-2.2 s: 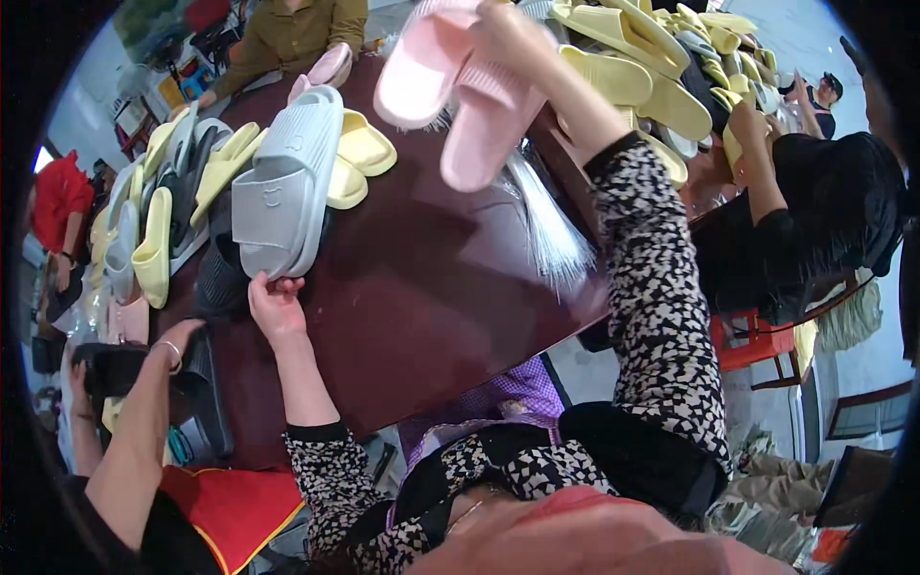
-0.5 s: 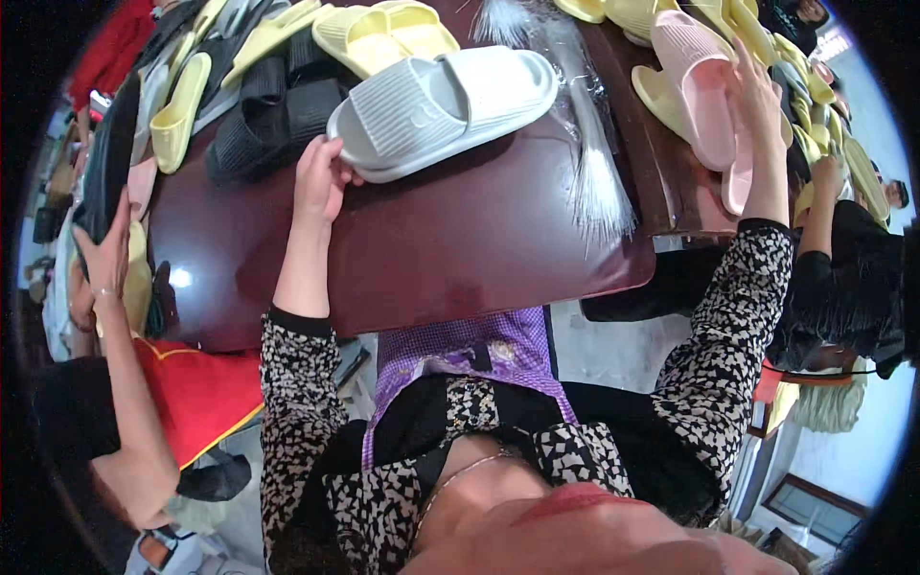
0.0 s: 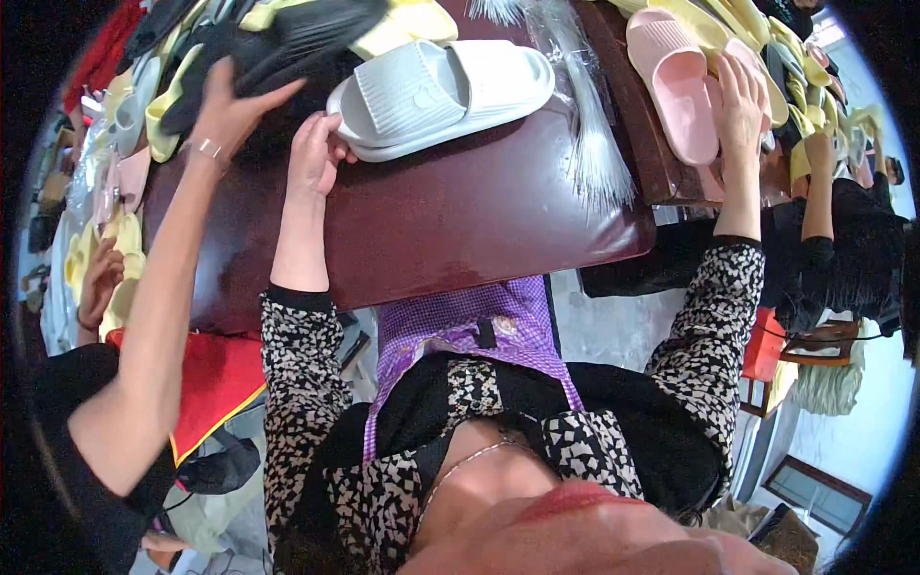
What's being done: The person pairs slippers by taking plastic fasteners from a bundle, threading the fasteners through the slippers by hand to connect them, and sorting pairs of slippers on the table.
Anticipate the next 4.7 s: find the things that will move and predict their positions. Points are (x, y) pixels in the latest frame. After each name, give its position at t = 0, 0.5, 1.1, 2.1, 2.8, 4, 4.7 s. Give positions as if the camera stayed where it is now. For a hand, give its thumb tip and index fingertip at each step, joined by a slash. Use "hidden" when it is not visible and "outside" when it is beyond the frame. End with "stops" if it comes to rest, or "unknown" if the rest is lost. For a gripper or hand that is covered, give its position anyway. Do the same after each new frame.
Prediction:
pink slipper: (674, 86) (643, 76) (670, 48) (708, 85) stops
pink slipper: (747, 79) (741, 65) (790, 110) stops
light gray slipper: (407, 98) (419, 119) (440, 109) (402, 97) (382, 178) (536, 136) (514, 98)
light gray slipper: (496, 81) (517, 118) (536, 119) (550, 61) (601, 151) (589, 146) (589, 146)
left hand: (334, 115)/(342, 116) (349, 123)/(352, 125) (347, 112)/(352, 119) (335, 122)/(346, 119) (317, 100)/(323, 101) (428, 153)/(430, 122) (430, 168)/(426, 137)
right hand: (713, 76)/(719, 53) (682, 97)/(679, 72) (674, 109)/(674, 86) (617, 119)/(593, 122) (620, 60)/(611, 59) (617, 93)/(618, 83) (620, 115)/(626, 116)

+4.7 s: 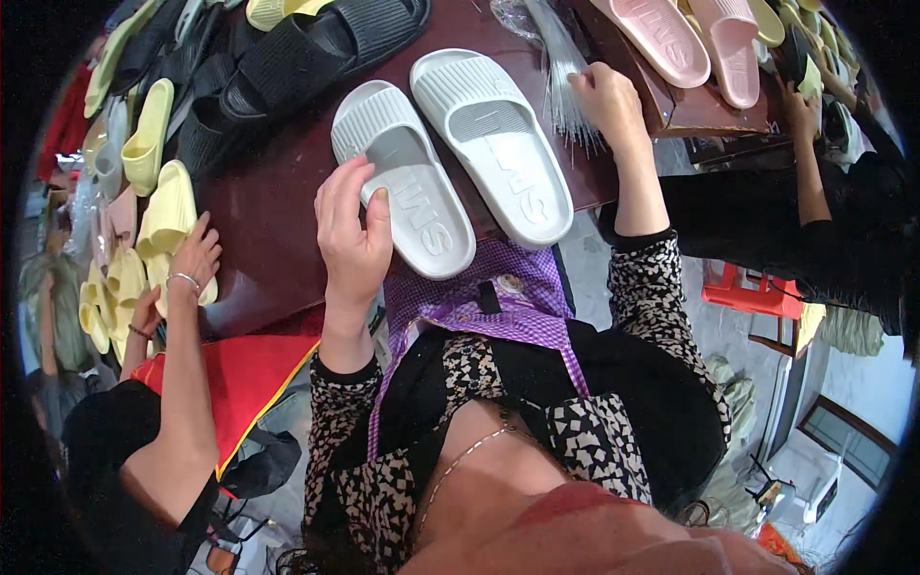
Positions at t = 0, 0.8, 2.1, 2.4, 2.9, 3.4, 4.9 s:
bundle of plastic fasteners: (565, 75) (560, 79) (543, 113) (546, 125) (541, 103) (542, 104) (533, 74)
thin plastic fastener: hidden hidden hidden hidden (556, 135) (445, 150) (468, 173)
left hand: (380, 193)/(370, 168) (439, 169)/(436, 141) (521, 86)/(531, 78) (522, 116)/(536, 112) (522, 125)/(527, 118) (430, 161)/(438, 159) (480, 186)/(493, 184)
right hand: (578, 77)/(587, 75) (583, 105)/(585, 96) (581, 116)/(580, 107) (581, 116)/(579, 108) (570, 99)/(568, 72) (533, 82)/(523, 53) (484, 166)/(472, 157)

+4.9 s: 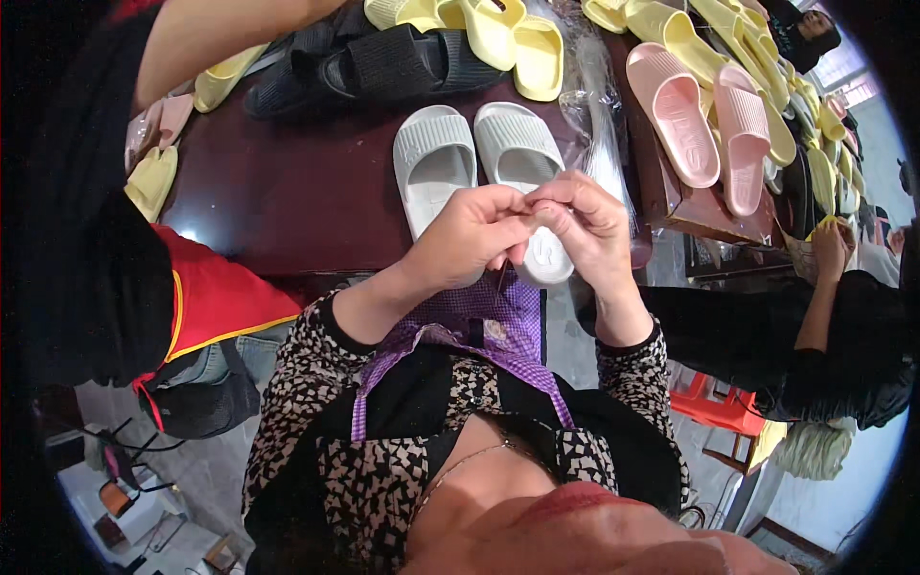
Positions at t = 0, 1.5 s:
thin plastic fastener: (526, 210) (491, 198)
left hand: (532, 223)/(541, 227) (476, 201)/(475, 199)
right hand: (542, 208)/(535, 198) (572, 138)/(571, 131)

